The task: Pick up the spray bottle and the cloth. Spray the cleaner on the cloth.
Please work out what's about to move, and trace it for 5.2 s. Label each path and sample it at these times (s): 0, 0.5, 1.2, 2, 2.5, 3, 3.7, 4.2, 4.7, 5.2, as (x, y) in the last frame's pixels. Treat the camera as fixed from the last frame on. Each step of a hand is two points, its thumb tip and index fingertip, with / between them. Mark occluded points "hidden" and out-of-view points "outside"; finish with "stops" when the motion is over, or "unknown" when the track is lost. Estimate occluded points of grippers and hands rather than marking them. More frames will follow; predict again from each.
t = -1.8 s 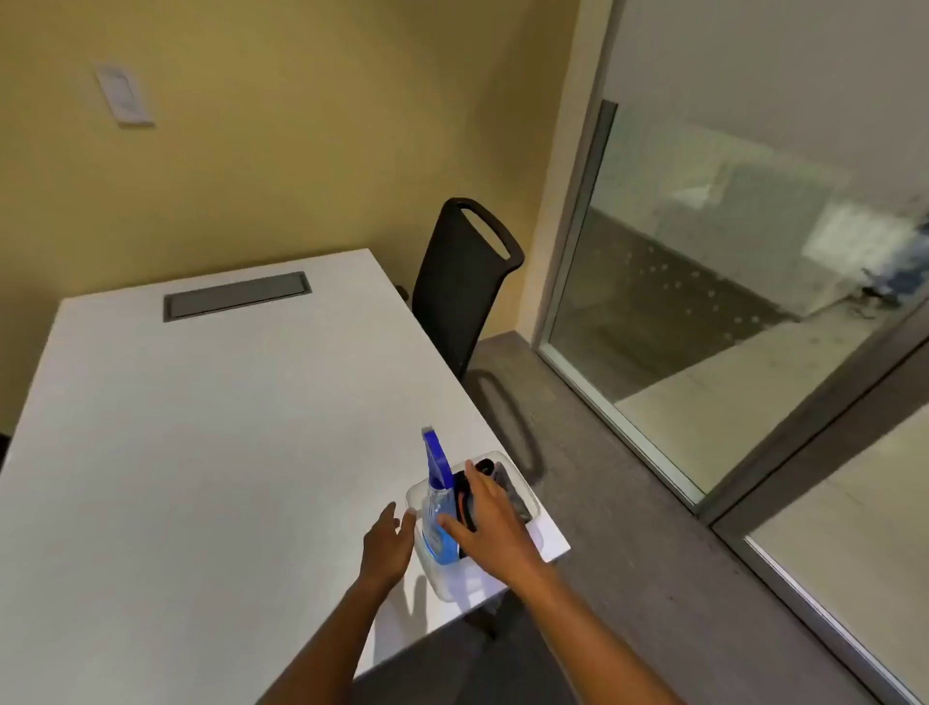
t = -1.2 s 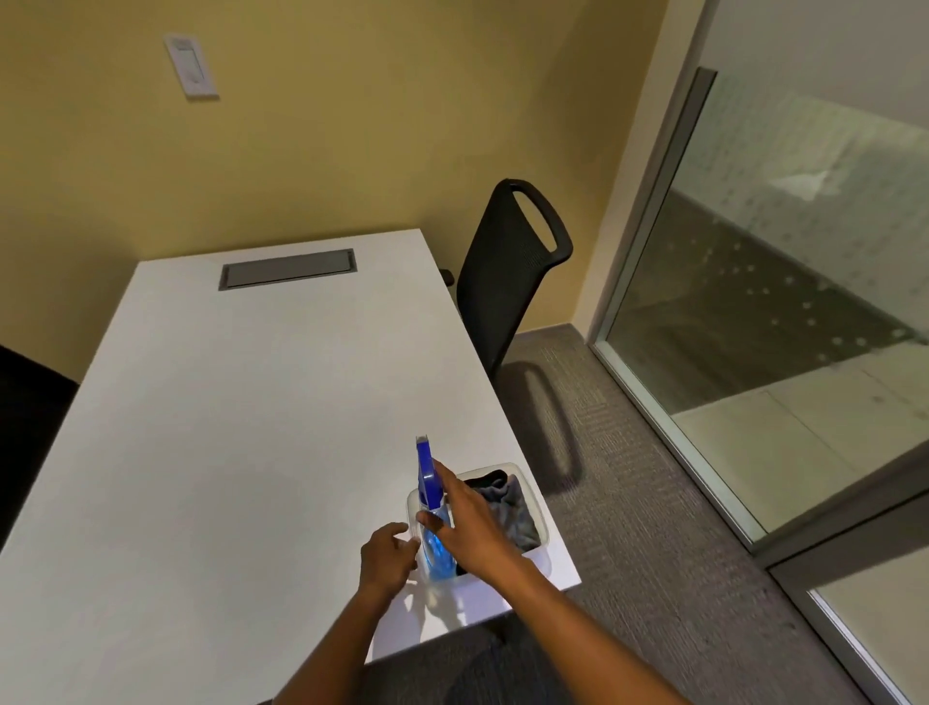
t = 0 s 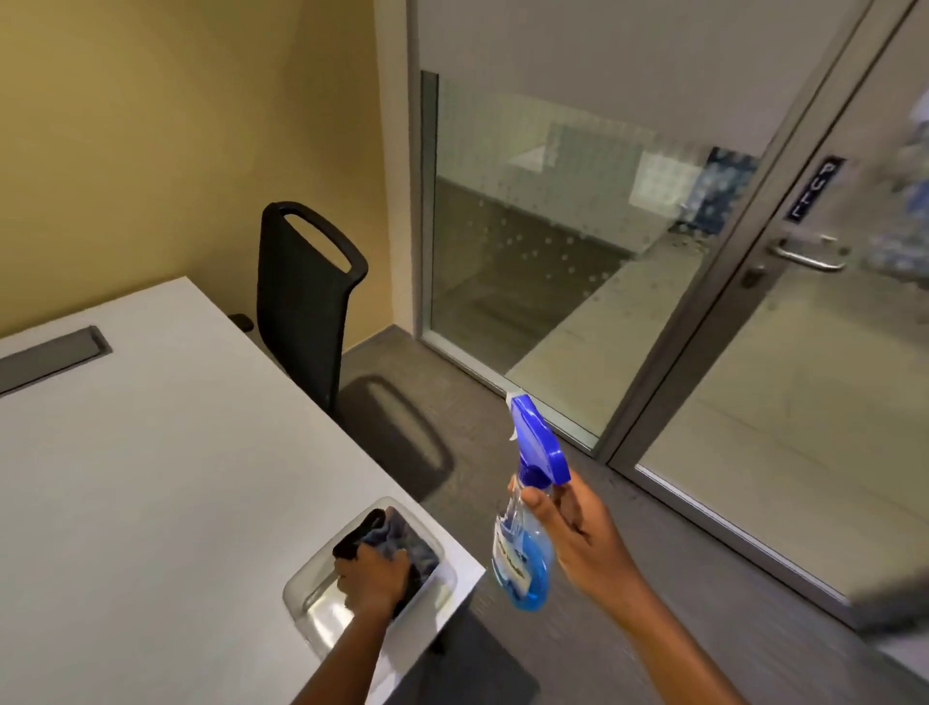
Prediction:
blue spray bottle: (527, 512) (613, 575) (623, 596) (577, 585) (575, 611) (575, 622) (566, 623) (572, 613) (578, 617) (568, 616)
gray cloth with orange and black trim: (389, 547) (396, 533) (404, 527) (362, 548) (422, 543) (456, 533) (457, 516) (470, 503) stops
left hand: (403, 552)/(374, 553) (432, 537)/(370, 558) (426, 560)/(379, 553) (355, 561)/(367, 546) (370, 552)/(434, 531) (468, 564)/(478, 536) (443, 495)/(479, 494) (436, 461)/(488, 472) stops
right hand: (524, 489)/(518, 465) (612, 565)/(603, 537) (624, 582)/(609, 558) (569, 545)/(545, 517) (550, 583)/(536, 564) (541, 616)/(532, 568) (543, 621)/(527, 558) (545, 614)/(529, 570) (548, 623)/(539, 549) (537, 619)/(522, 580)

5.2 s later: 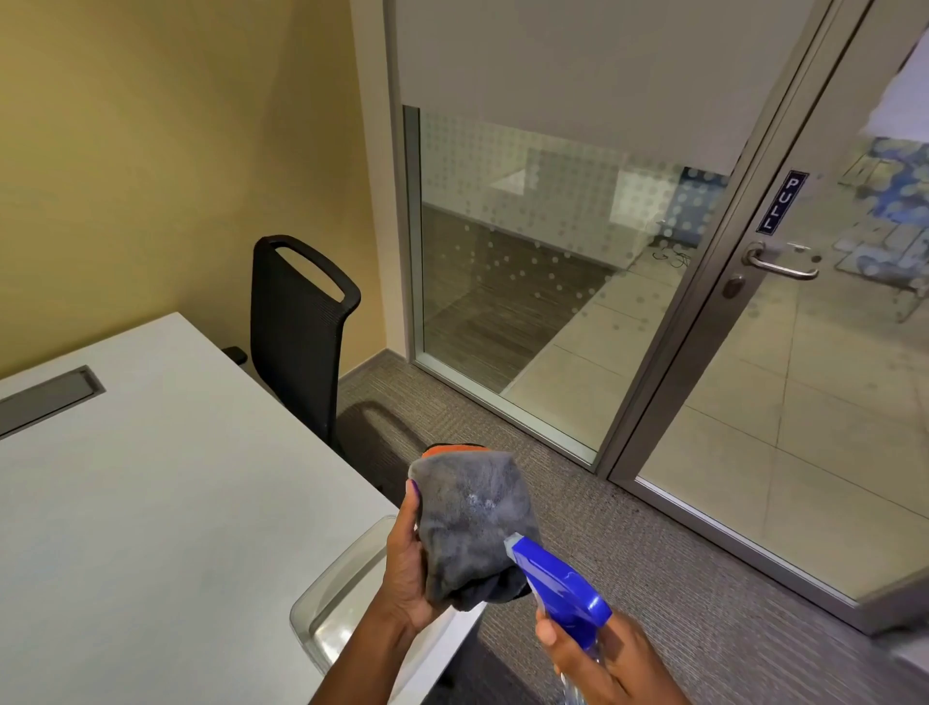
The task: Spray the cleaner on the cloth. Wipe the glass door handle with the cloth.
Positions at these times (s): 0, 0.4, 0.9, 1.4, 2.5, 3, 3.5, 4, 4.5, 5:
blue spray bottle: (575, 631) (559, 621) (447, 557) (340, 528) (341, 581) (310, 620) (310, 620) hidden hidden hidden
gray cloth with orange and black trim: (472, 526) (447, 529) (349, 533) (223, 569) (171, 589) (242, 534) (417, 507) (641, 486) (861, 427) (877, 341)
left hand: (439, 489)/(488, 496) (402, 486)/(470, 498) (291, 510)/(356, 483) (141, 565)/(234, 513) (76, 581)/(188, 529) (168, 503)/(245, 487) (374, 456)/(408, 478) (604, 426)/(648, 464) (809, 379)/(842, 420) (821, 307)/(855, 343)
right hand: (545, 636)/(528, 599) (539, 644)/(528, 564) (449, 510)/(433, 462) (323, 491)/(336, 454) (319, 560)/(346, 531) (356, 540)/(396, 479) (459, 525)/(484, 482) (701, 529)/(655, 494) outside/(881, 411) outside/(901, 322)

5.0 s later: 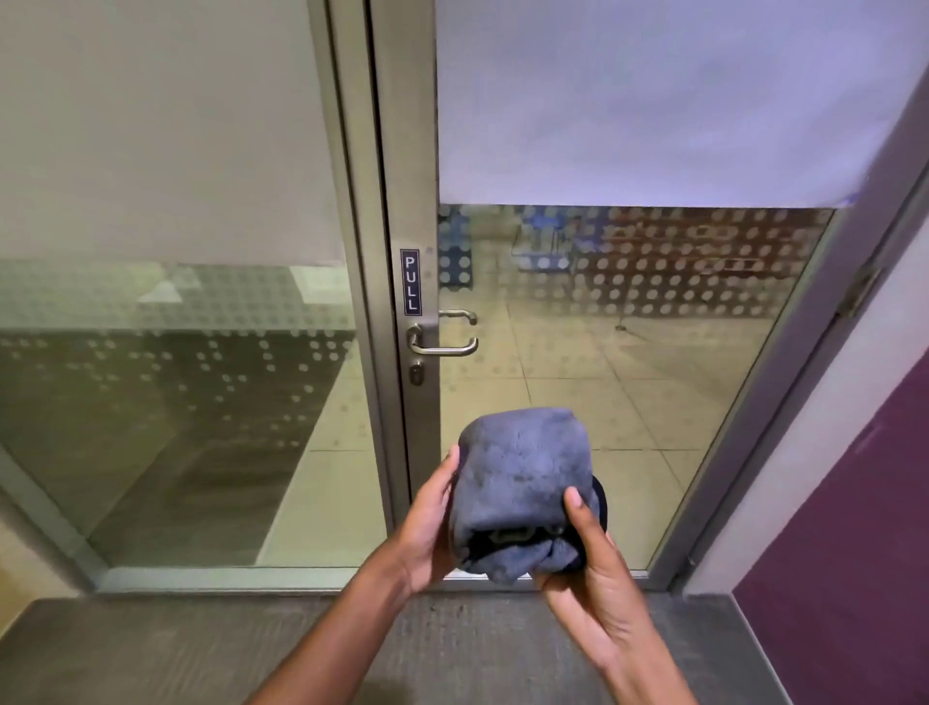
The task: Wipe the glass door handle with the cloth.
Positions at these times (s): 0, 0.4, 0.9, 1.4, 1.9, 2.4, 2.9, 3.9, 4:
gray cloth with orange and black trim: (525, 491) (454, 343) (432, 254) (434, 228) (437, 302) (432, 233) (431, 293) (434, 283) (436, 260)
left hand: (462, 449)/(515, 474) (403, 297)/(416, 294) (408, 195)/(424, 173) (412, 182)/(427, 159) (416, 182)/(429, 153) stops
right hand: (563, 494)/(537, 457) (463, 343)/(474, 331) (418, 261)/(442, 248) (408, 256)/(421, 223) (420, 321)/(423, 300) (406, 257)/(411, 227) (410, 315)/(416, 289) (415, 302)/(420, 279) (414, 274)/(422, 253)

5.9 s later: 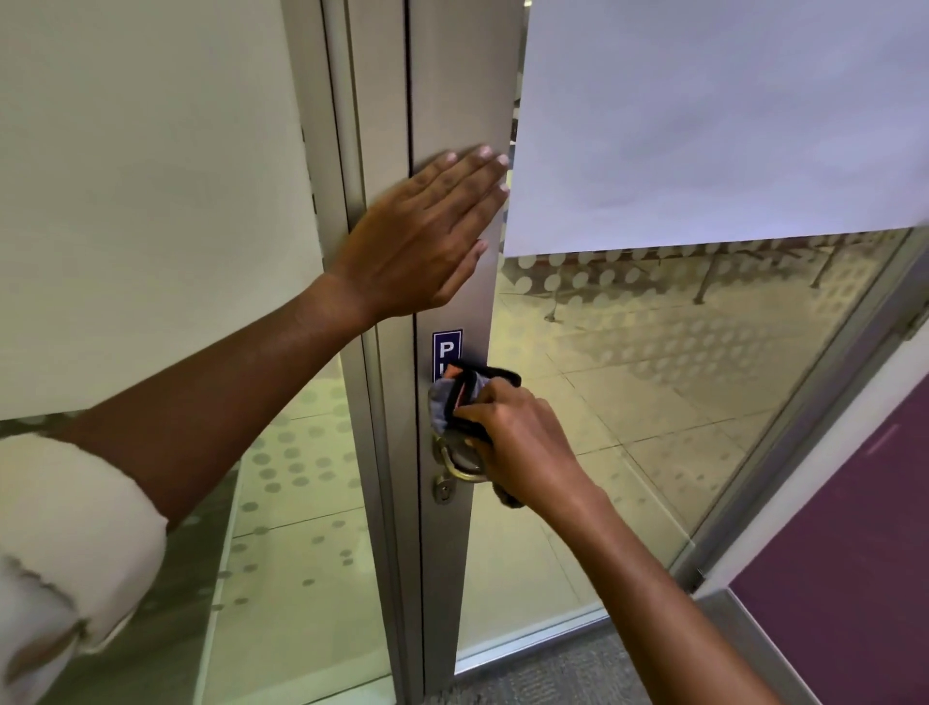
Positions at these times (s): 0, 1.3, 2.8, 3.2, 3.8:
gray cloth with orange and black trim: (470, 407) (514, 454) (511, 449) (481, 464) (519, 446)
right hand: (466, 443)/(454, 412) (526, 496)/(508, 448) (504, 484)/(501, 449) (444, 488)/(441, 448) (500, 478)/(505, 444)

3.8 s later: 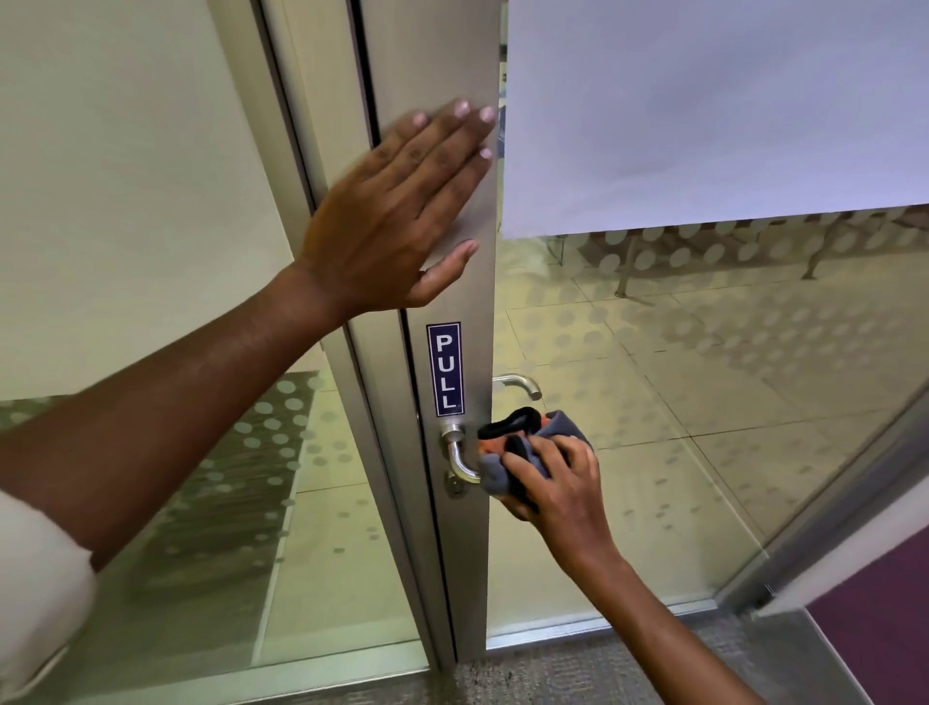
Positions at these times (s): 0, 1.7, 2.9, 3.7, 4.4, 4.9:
gray cloth with orange and black trim: (528, 451) (603, 424) (584, 477) (712, 518) outside hidden
left hand: (478, 226)/(481, 123) (483, 242)/(483, 133) (473, 247)/(481, 139) (510, 376)/(497, 283) outside/(632, 655) unknown
right hand: (506, 484)/(513, 448) (638, 383)/(647, 373) (555, 486)/(555, 466) (740, 476)/(746, 448) outside unknown

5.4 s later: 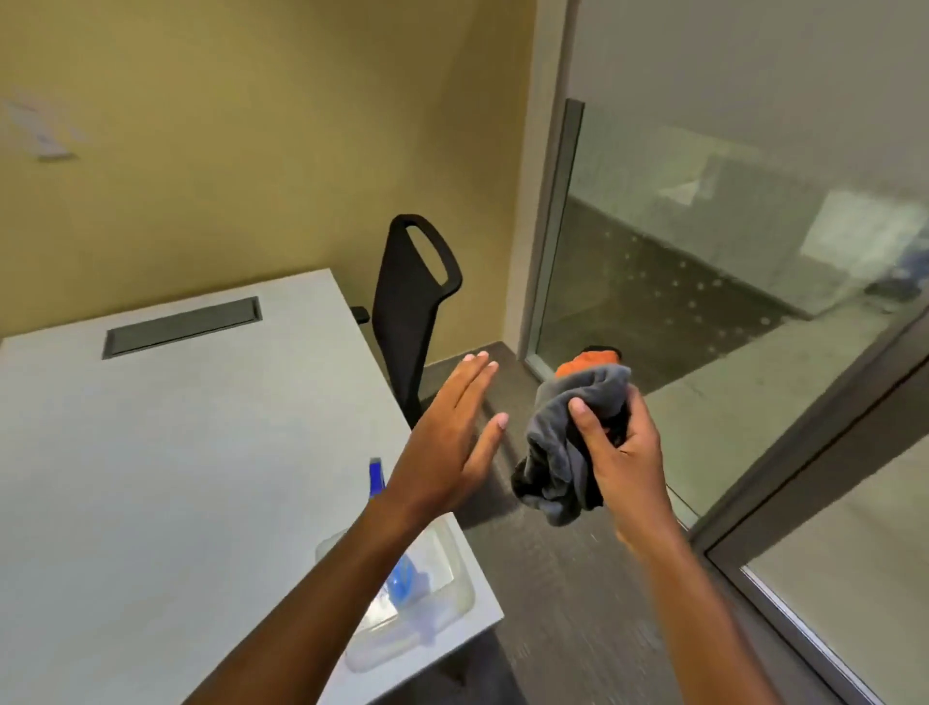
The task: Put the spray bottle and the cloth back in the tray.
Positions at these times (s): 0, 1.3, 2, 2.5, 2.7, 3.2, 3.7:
blue spray bottle: (395, 567) (395, 567) (395, 567) (395, 567) (366, 566) (363, 563) (359, 557)
gray cloth with orange and black trim: (570, 436) (401, 540) (414, 549) (389, 554) stops
left hand: (506, 414)/(494, 358) (322, 574)/(300, 543) (342, 575)/(327, 534) (336, 570)/(318, 531) (332, 575)/(314, 540) (323, 561)/(315, 537) (314, 583)/(301, 543)
right hand: (573, 404)/(581, 381) (385, 531)/(386, 500) (383, 571)/(384, 538) (369, 573)/(367, 514) (329, 579)/(341, 517) (307, 567)/(326, 534) (294, 582)/(328, 530)

